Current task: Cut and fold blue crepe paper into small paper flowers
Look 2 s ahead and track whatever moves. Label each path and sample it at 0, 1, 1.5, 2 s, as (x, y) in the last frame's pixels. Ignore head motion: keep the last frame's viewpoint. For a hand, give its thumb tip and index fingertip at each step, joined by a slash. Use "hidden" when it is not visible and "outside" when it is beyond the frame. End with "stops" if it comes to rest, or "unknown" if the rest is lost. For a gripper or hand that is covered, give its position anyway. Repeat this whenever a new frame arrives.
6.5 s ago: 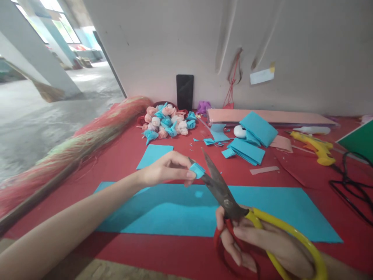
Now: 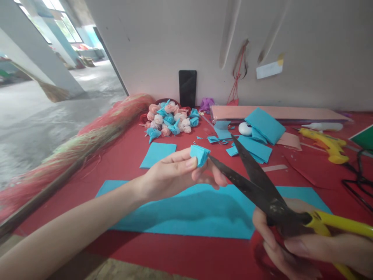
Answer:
scissors with red and yellow handles: (281, 215) (274, 216) (273, 219) (272, 222)
small folded blue crepe paper piece: (200, 156) (201, 164) (202, 169) (210, 183)
left hand: (201, 161)/(193, 187) (197, 173)/(204, 189) (199, 177)/(202, 196) (209, 191)/(206, 202)
right hand: (285, 242)/(265, 247) (276, 249)/(255, 245) unknown

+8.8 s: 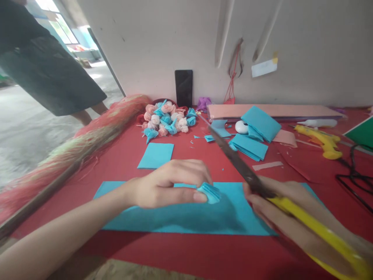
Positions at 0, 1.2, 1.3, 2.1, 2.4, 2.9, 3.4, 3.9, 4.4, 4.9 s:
scissors with red and yellow handles: (261, 191) (239, 192) stops
small folded blue crepe paper piece: (209, 193) (236, 213) (236, 214) (242, 215) (246, 216) (244, 214) (253, 225) (252, 224) (256, 227) (256, 228)
left hand: (209, 202)/(198, 213) (230, 217)/(234, 220) (228, 213)/(234, 218) (239, 215)/(241, 214) (243, 220)/(246, 218) (243, 216)/(247, 213) (237, 215)/(249, 222) (230, 229)/(253, 233) unknown
right hand: (238, 199)/(241, 205) (245, 211)/(240, 212) (242, 210)/(243, 213) (242, 214)/(245, 208) (254, 220)/(254, 238) (246, 217)/(242, 233) (257, 225)/(259, 248) (256, 224)/(260, 248) (265, 226)/(281, 259) (252, 224)/(264, 257)

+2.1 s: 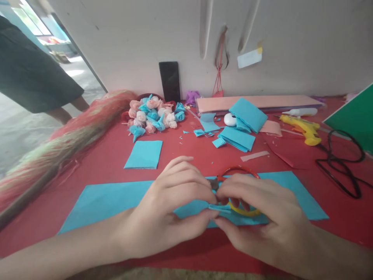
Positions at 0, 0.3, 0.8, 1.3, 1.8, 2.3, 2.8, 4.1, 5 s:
small folded blue crepe paper piece: (220, 209) (222, 210) (221, 208) (231, 219) (231, 217) (234, 220) (233, 222) (227, 212) (228, 212)
left hand: (216, 209)/(217, 209) (219, 215)/(221, 212) (221, 210)/(223, 207) (214, 210)/(226, 216) (208, 225)/(229, 228) unknown
right hand: (220, 207)/(222, 202) (228, 214)/(231, 232) (224, 211)/(221, 228) (235, 218)/(238, 241) (234, 217)/(239, 240) (243, 218)/(258, 250) (229, 217)/(240, 250) (214, 216)/(232, 242) (225, 213)/(240, 246)

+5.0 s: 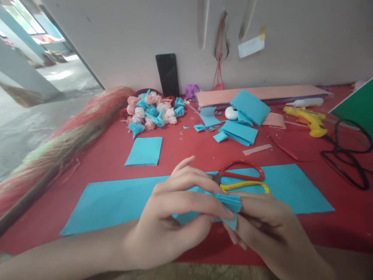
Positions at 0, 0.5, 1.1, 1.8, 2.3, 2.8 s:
small folded blue crepe paper piece: (230, 208) (229, 211) (232, 221) (230, 219) (204, 184) (169, 156)
left hand: (211, 206)/(229, 222) (222, 210)/(234, 221) (221, 217)/(236, 236) (211, 215)/(230, 233) unknown
right hand: (228, 209)/(244, 243) (223, 215)/(241, 246) (227, 219)/(237, 253) (221, 221)/(237, 254) (237, 184)/(221, 171) (247, 185)/(211, 169)

